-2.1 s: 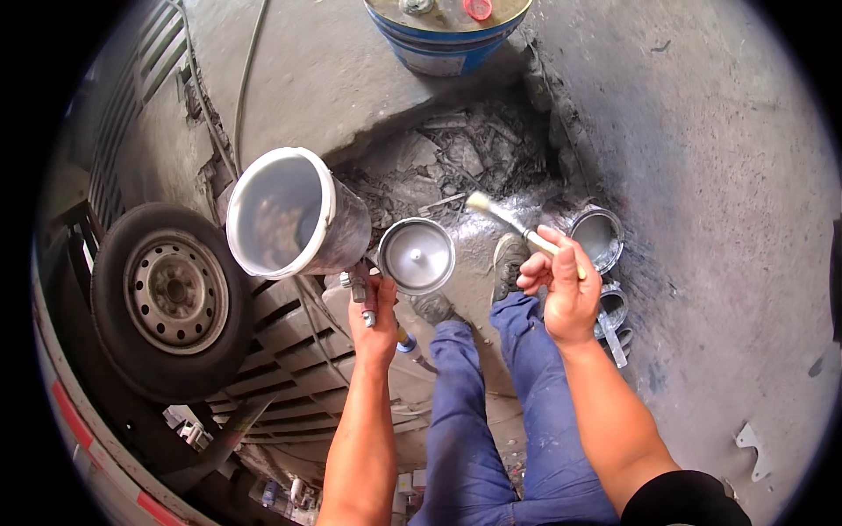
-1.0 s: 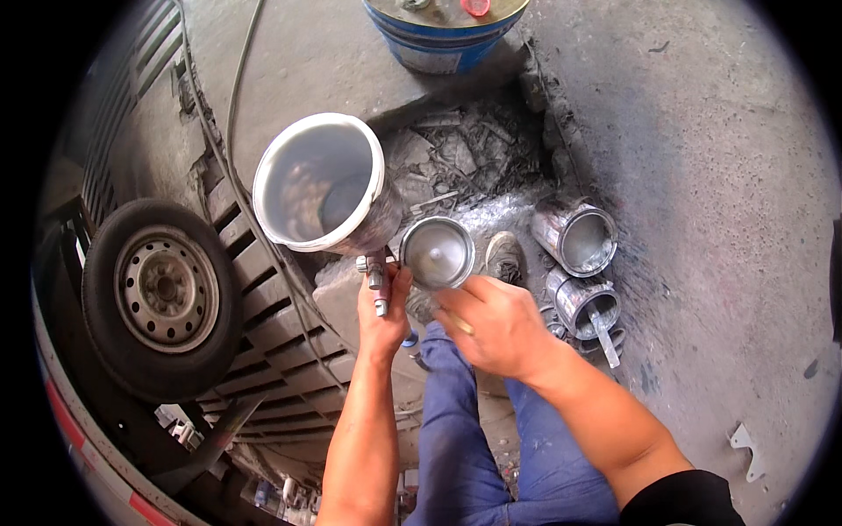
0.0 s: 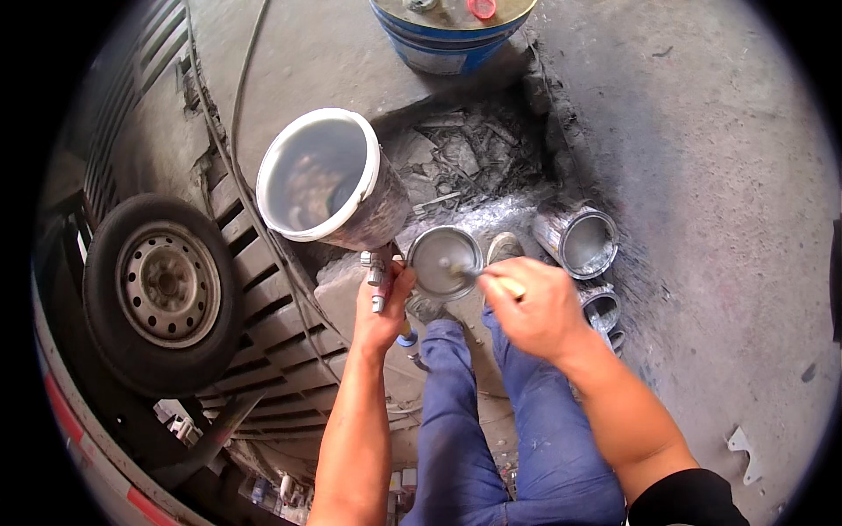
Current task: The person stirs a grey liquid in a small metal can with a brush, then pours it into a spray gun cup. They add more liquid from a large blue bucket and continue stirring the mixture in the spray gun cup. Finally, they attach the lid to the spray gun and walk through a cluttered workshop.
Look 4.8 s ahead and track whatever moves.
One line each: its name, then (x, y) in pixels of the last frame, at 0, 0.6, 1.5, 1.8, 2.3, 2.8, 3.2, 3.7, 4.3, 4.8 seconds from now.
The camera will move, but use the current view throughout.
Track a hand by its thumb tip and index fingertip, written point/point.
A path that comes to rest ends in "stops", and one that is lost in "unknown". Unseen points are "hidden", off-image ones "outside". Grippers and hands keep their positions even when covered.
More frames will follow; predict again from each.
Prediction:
spray gun with plastic cup: (355, 205) (357, 206) (350, 197) (339, 196) (333, 214) (330, 204) (325, 223) (321, 223) (302, 240) (310, 244)
round grey cup lid: (445, 262) (446, 268) (445, 272) (438, 276) (431, 264) (428, 268) (422, 261) (419, 268) (399, 261) (418, 272)
paint brush with wooden handle: (484, 277) (497, 267) (463, 324) (456, 279) (473, 285) (453, 271) (462, 286) (434, 262) (501, 200) (482, 262)
left hand: (411, 275)/(406, 277) (413, 276)/(406, 277) (410, 270)/(406, 264) (402, 269)/(400, 257) (397, 272)/(392, 263) (393, 270)/(393, 264) (389, 274)/(385, 266) (383, 274)/(383, 270) (368, 275)/(363, 267) (380, 285)/(376, 276)
right hand: (483, 280)/(488, 277) (501, 269)/(504, 267) (473, 333)/(467, 323) (473, 301)/(462, 287) (489, 284)/(487, 277) (463, 296)/(455, 285) (467, 282)/(471, 285) (451, 287)/(452, 278) (531, 195)/(525, 196) (476, 277)/(474, 266)

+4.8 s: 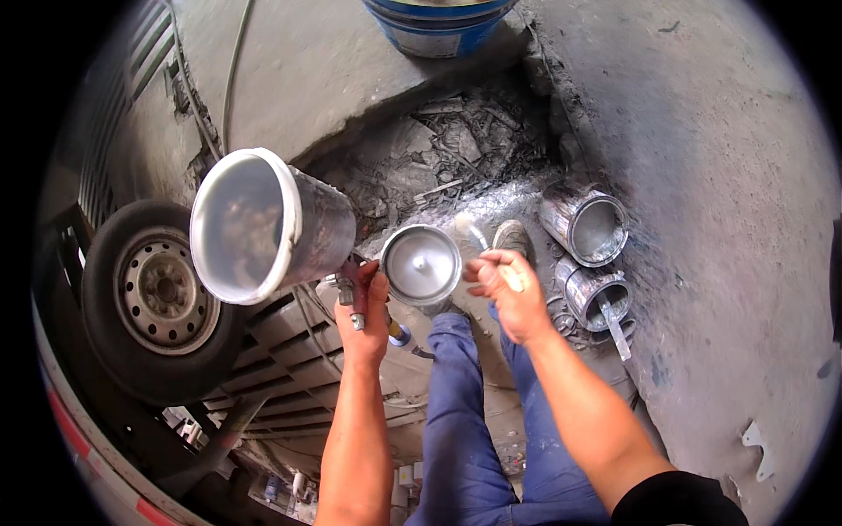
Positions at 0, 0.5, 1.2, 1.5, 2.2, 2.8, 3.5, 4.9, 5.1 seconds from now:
spray gun with plastic cup: (305, 239) (366, 283) (371, 254) (350, 241) (343, 230) (393, 247) (542, 335) (332, 413) (299, 406)
round grey cup lid: (421, 264) (520, 286) (617, 251) (632, 255) (610, 262) (609, 306) (563, 392) (453, 444) (445, 447)
paint brush with wooden handle: (489, 251) (560, 292) (637, 247) (652, 257) (633, 259) (632, 307) (589, 396) (639, 386) (634, 389)
left hand: (381, 279)/(377, 270) (425, 313)/(421, 302) (410, 311)/(410, 301) (397, 296)/(373, 282) (385, 280)/(374, 283) (424, 315)/(419, 312) (533, 389)/(525, 386) (428, 440)/(423, 418) (421, 438)/(410, 417)
right hand: (483, 268)/(481, 256) (547, 305)/(558, 290) (608, 272)/(619, 261) (617, 277)/(627, 267) (605, 290)/(614, 279) (598, 324)/(612, 324) (574, 413)/(578, 401) (642, 398)/(636, 378) (641, 399)/(633, 379)

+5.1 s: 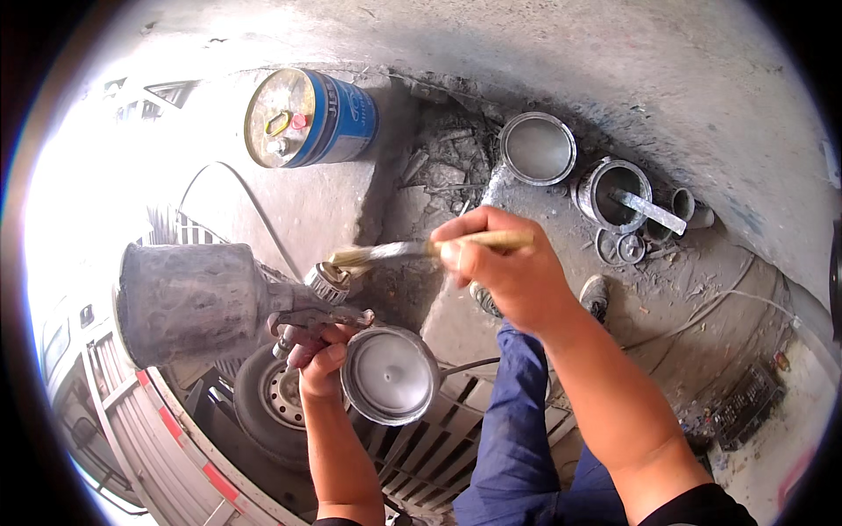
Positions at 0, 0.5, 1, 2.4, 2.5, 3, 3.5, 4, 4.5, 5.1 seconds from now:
spray gun with plastic cup: (237, 308) (213, 323) (207, 320) (350, 289) (375, 254) (406, 238) (543, 236) (565, 220) (478, 263) (366, 325)
round grey cup lid: (388, 375) (350, 416) (338, 422) (480, 313) (539, 301) (607, 317) (636, 327) (650, 325) (627, 306) (495, 220)
paint brush with wooden handle: (429, 249) (374, 248) (368, 253) (536, 294) (584, 292) (642, 315) (667, 334) (678, 339) (663, 314) (520, 196)
left hand: (336, 354)/(340, 348) (302, 384)/(317, 335) (294, 376)/(327, 355) (423, 307)/(423, 319) (427, 287)/(429, 293) (446, 286)/(439, 291) (533, 297)/(525, 293) (548, 290)/(538, 274) (504, 317)/(498, 323) (418, 342)/(417, 335)
right hand: (457, 251)/(448, 242) (407, 229)/(393, 233) (401, 215)/(384, 232) (530, 316)/(529, 301) (564, 313)/(570, 299) (626, 328)/(633, 317) (652, 340)/(657, 331) (664, 338)/(669, 330) (645, 315)/(651, 306) (499, 217)/(507, 201)

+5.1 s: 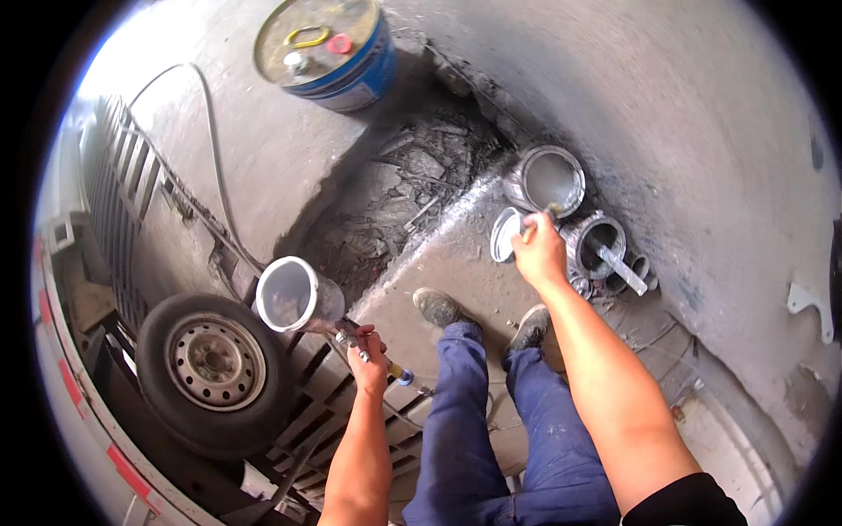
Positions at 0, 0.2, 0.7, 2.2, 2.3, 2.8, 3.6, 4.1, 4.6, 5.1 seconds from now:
spray gun with plastic cup: (316, 305) (314, 295) (287, 288) (382, 277) (382, 275) (381, 277) (368, 258) (381, 253) (397, 262) (393, 256)
round grey cup lid: (507, 235) (445, 245) (351, 279) hidden hidden hidden (397, 281) (411, 294) (429, 306) (423, 297)
paint brush with wooden handle: (539, 222) (492, 241) (387, 261) outside outside (331, 35) (279, 48) (290, 160) (366, 235) (352, 208)
large blue metal drum: (329, 54) (329, 54) (329, 54) (329, 54) (329, 54) (329, 54) (313, 60) (312, 140) (352, 158) (343, 157)
left hand: (374, 335)/(370, 327) (368, 331)/(368, 323) (338, 312)/(343, 319) (389, 312)/(382, 301) (391, 311)/(384, 302) (394, 307)/(387, 306) (389, 300)/(384, 299) (398, 303)/(397, 303) (413, 309)/(414, 309) (411, 305)/(410, 305)
right hand: (512, 234)/(525, 222) (473, 253)/(483, 239) (377, 279)/(384, 261) (372, 25)/(382, 36) (357, 26)/(369, 32) (345, 40)/(339, 24) (297, 55)/(308, 52) (308, 174)/(319, 170) (371, 238)/(377, 228) (359, 221)/(371, 215)

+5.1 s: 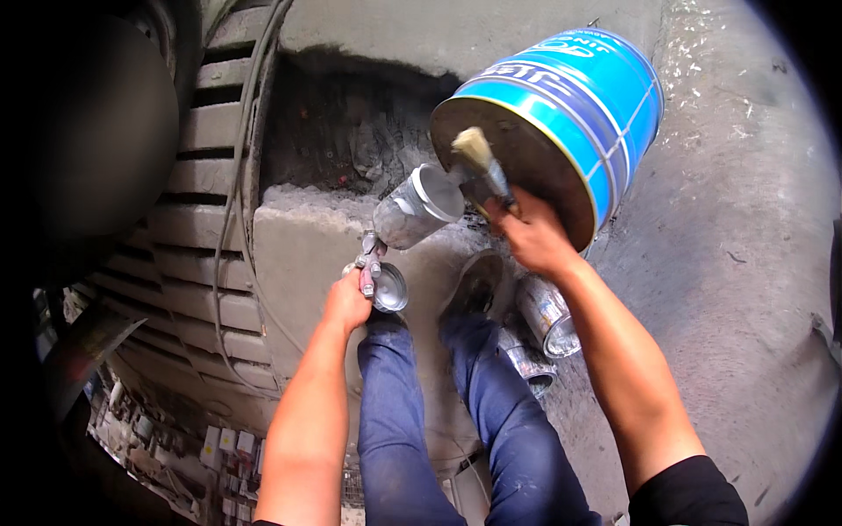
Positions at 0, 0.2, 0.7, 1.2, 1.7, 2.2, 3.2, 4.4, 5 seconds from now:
spray gun with plastic cup: (405, 220) (424, 206) (431, 213) (410, 265) (387, 268) (389, 259) (380, 260) (378, 269) (369, 274)
round grey cup lid: (387, 288) (401, 274) (427, 276) hidden hidden hidden hidden hidden hidden
paint brush with wooden handle: (496, 180) (578, 140) (705, 86) (697, 70) (696, 58) (658, 64) (675, 51) (691, 58) (674, 78)
large blue metal drum: (549, 134) (579, 127) (663, 90) (650, 74) stops
left hand: (369, 283)/(364, 277) (378, 274)/(377, 264) (398, 284)/(392, 270) (389, 315)/(382, 300) (374, 324)/(372, 302) (375, 316)/(371, 296) (371, 318)/(371, 306) (367, 325)/(365, 298) (357, 327)/(361, 304)
right hand: (490, 206)/(494, 209) (562, 177)/(569, 195) (698, 108)/(701, 122) (695, 86)/(696, 100) (702, 96)/(691, 63) (687, 100)/(667, 58) (680, 85)/(669, 53) (693, 86)/(698, 82) (689, 88)/(691, 74)

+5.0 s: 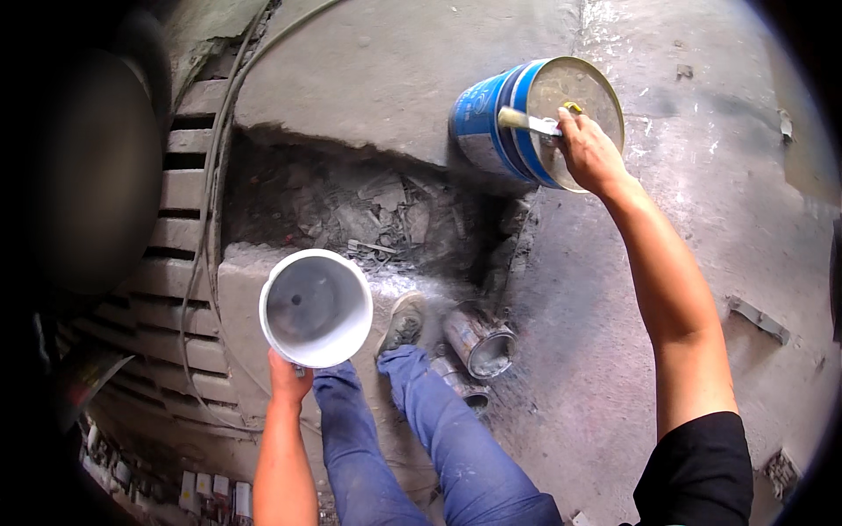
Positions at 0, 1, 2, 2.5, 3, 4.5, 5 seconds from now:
spray gun with plastic cup: (311, 316) (308, 304) (316, 301) (318, 303) (341, 318) (358, 303) (330, 277)
paint brush with wooden handle: (545, 126) (388, 317) (521, 261) (530, 284) (411, 346) (448, 331) (467, 297)
left hand: (305, 357)/(306, 338) (283, 340)/(284, 332) (295, 340)/(294, 330) (316, 342)/(307, 337) (320, 354)/(317, 344) (312, 346)/(314, 339) (303, 339)/(296, 333)
right hand: (558, 133)/(563, 118) (438, 356)/(431, 332) (550, 284)/(546, 275) (562, 292)/(547, 301) (437, 369)/(447, 357) (500, 329)/(506, 321) (502, 305)/(508, 304)

